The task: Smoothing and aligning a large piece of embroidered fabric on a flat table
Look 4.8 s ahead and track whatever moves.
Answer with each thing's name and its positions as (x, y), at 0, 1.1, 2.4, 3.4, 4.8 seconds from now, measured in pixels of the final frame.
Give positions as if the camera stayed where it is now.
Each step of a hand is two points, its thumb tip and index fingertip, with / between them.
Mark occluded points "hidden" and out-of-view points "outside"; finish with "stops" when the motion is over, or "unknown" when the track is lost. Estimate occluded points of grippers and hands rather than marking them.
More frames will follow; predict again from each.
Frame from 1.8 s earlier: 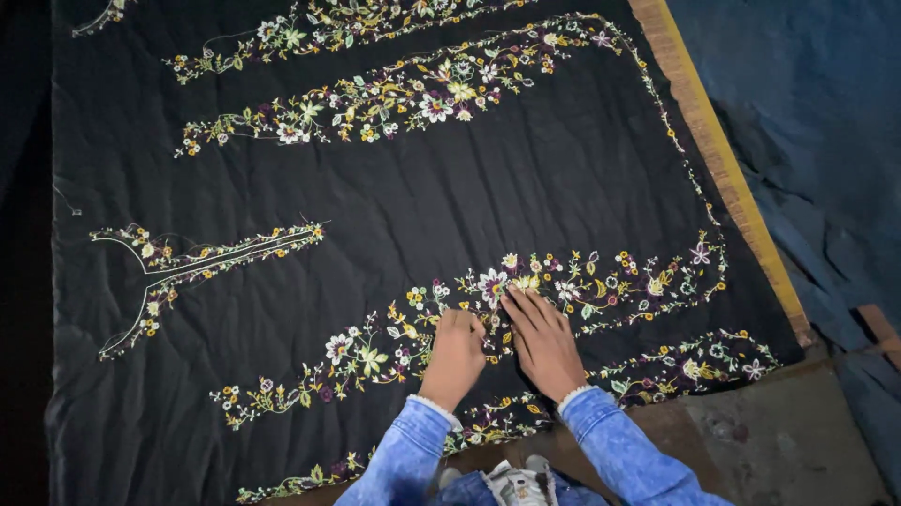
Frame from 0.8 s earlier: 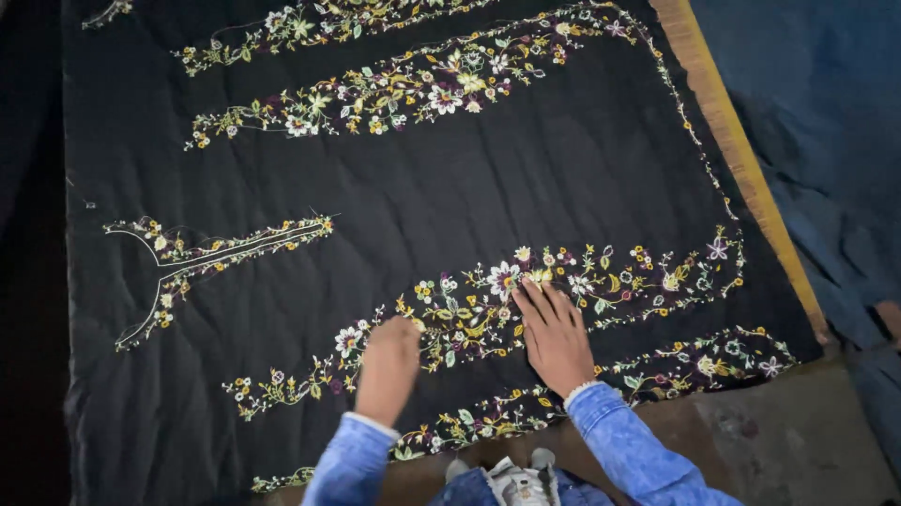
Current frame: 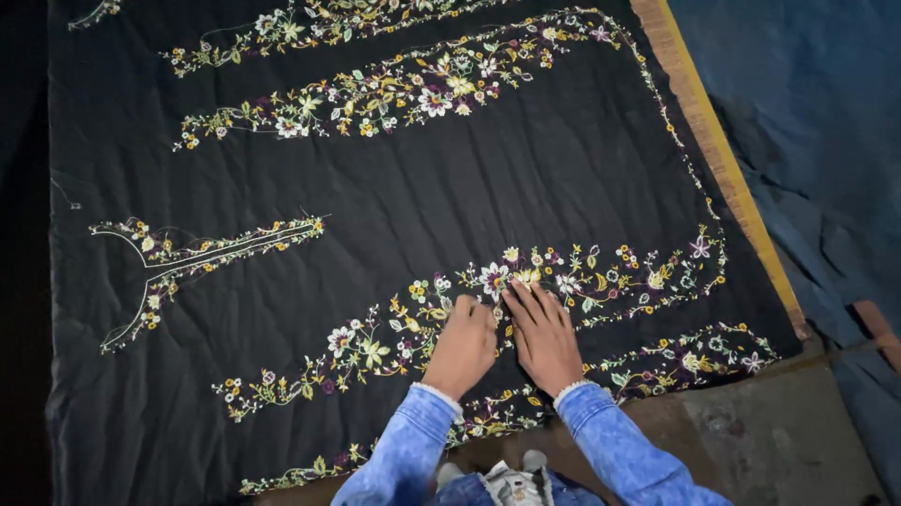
left hand: (491, 332)/(492, 332) (439, 306)/(445, 308) (493, 327)/(491, 327) (506, 297)/(501, 295) (511, 303)/(494, 284)
right hand: (516, 323)/(502, 293) (519, 319)/(508, 286) (525, 329)/(512, 297) (540, 320)/(530, 287) (543, 310)/(535, 279)

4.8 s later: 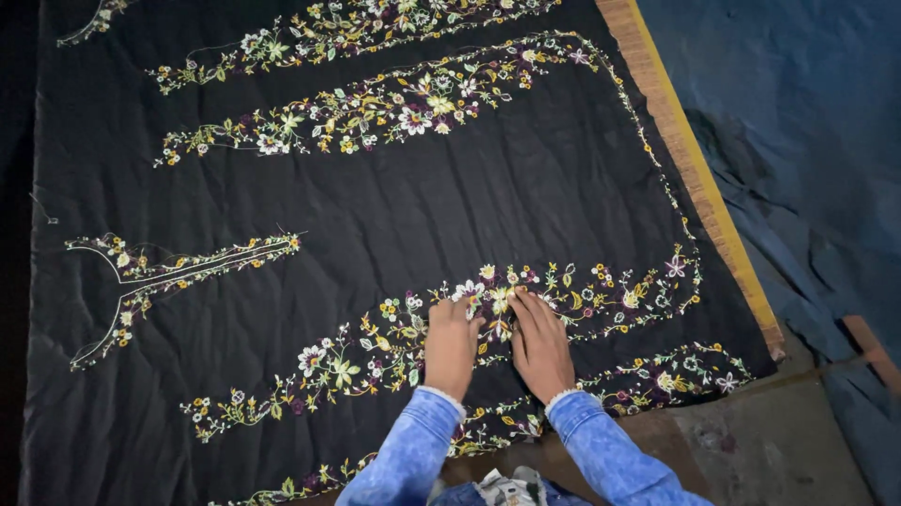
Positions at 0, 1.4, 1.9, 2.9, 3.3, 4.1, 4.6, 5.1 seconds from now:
left hand: (487, 320)/(470, 301) (476, 330)/(472, 320) (470, 328)/(472, 327) (457, 336)/(457, 335) (458, 329)/(462, 329) (443, 334)/(432, 357) (455, 331)/(451, 334) (452, 340)/(456, 336)

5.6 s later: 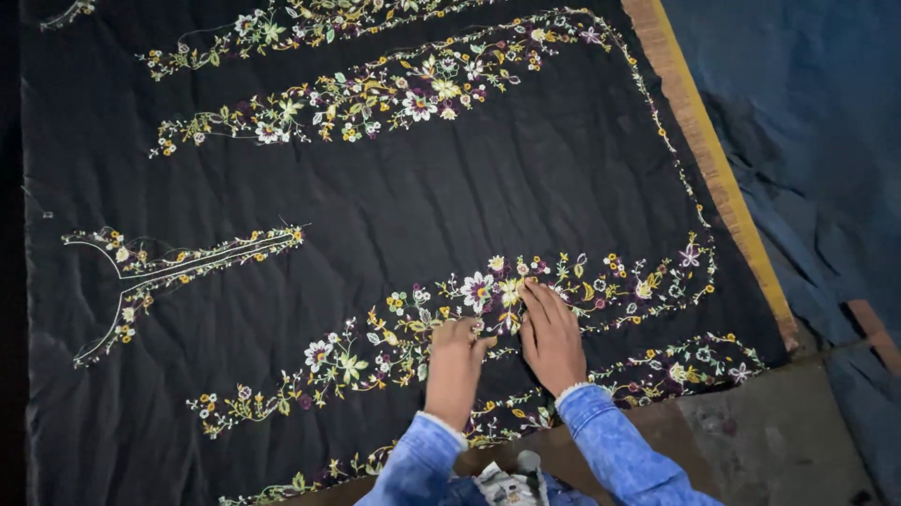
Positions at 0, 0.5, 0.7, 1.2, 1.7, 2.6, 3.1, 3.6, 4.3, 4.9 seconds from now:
left hand: (492, 341)/(479, 324) (475, 332)/(479, 333) (450, 314)/(455, 315) (475, 313)/(481, 311) (464, 319)/(455, 321) (453, 333)/(455, 329) (485, 325)/(484, 326) (488, 317)/(489, 317) (467, 344)/(478, 354) (477, 319)/(478, 322)

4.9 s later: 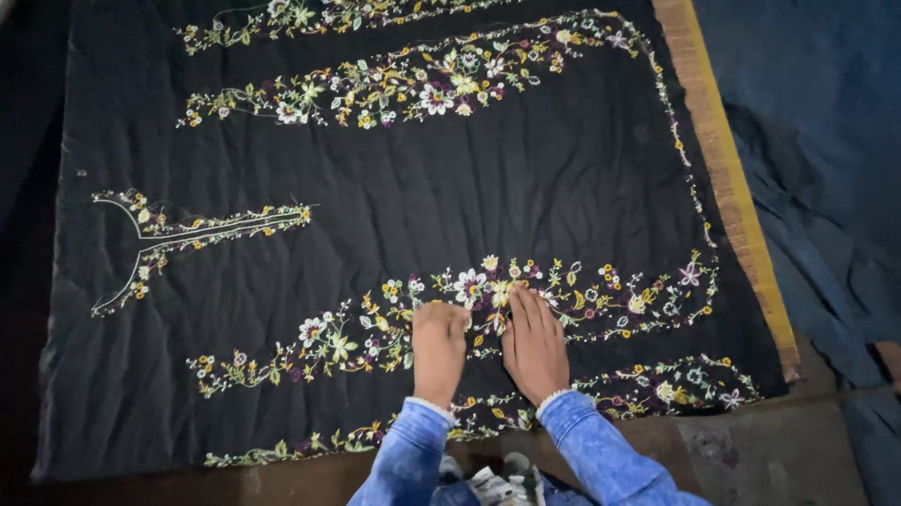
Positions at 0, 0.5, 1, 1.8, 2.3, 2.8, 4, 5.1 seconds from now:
black floral embroidered fabric: (393, 200) (393, 200) (393, 200) (393, 200) (393, 200) (393, 200) (393, 200) (358, 213)
left hand: (464, 314)/(466, 318) (459, 329)/(462, 317) (475, 294)/(483, 296) (458, 302)/(459, 303) (416, 322)/(419, 318) (446, 331)/(434, 307) (266, 359)/(278, 354) (5, 424)/outside
right hand: (510, 325)/(510, 290) (510, 325)/(511, 291) (509, 323)/(508, 289) (509, 324)/(509, 290) (512, 322)/(512, 287) (508, 324)/(512, 288) (442, 335)/(444, 304) (324, 361)/(332, 330)

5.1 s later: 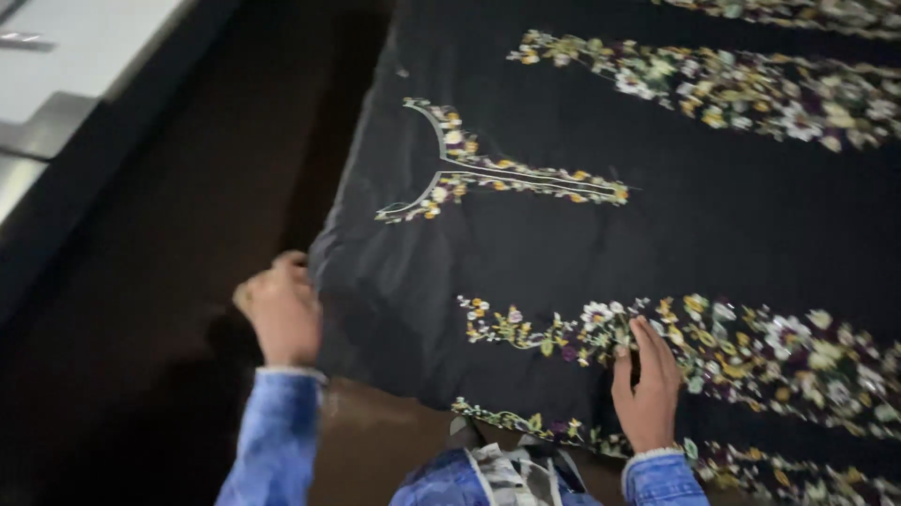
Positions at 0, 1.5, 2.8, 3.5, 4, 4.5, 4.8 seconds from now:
left hand: (307, 292)/(305, 259) (633, 421)/(631, 423) (689, 371)/(689, 377) (578, 288)/(572, 292) (707, 354)/(709, 358) (715, 321)/(715, 312) (681, 303)/(693, 308)
right hand: (622, 350)/(634, 321) (734, 446)/(743, 407) (739, 448)/(747, 409) (728, 446)/(742, 409) (734, 451)/(743, 415) (733, 448)/(742, 411) (743, 448)/(749, 412)

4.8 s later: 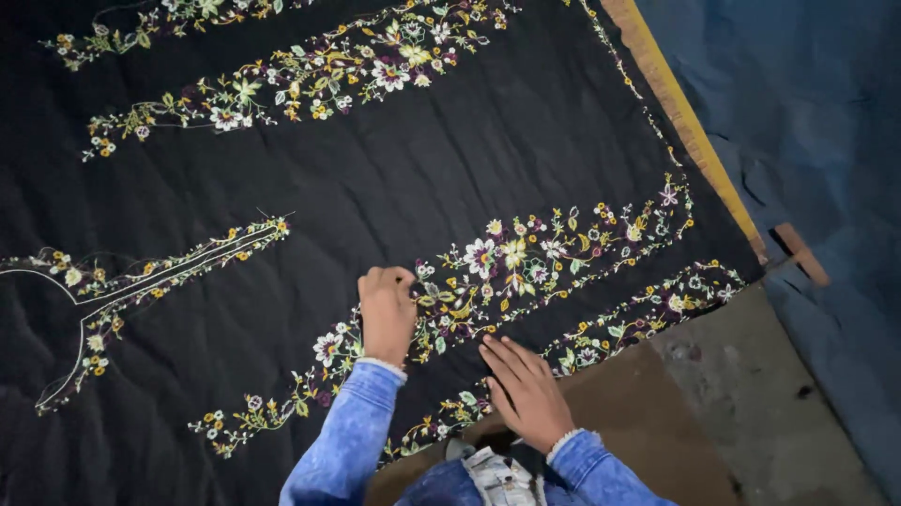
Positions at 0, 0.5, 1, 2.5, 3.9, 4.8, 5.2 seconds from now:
left hand: (400, 285)/(412, 282) (398, 272)/(403, 268) (423, 288)/(434, 284) (526, 239)/(527, 232) (498, 234)/(502, 231) (513, 235)/(510, 237) (448, 248)/(446, 246)
right hand: (489, 381)/(481, 347) (510, 381)/(491, 351) (544, 346)/(533, 316) (551, 337)/(546, 298) (558, 307)/(548, 289) (548, 250)/(542, 221) (552, 250)/(545, 220)

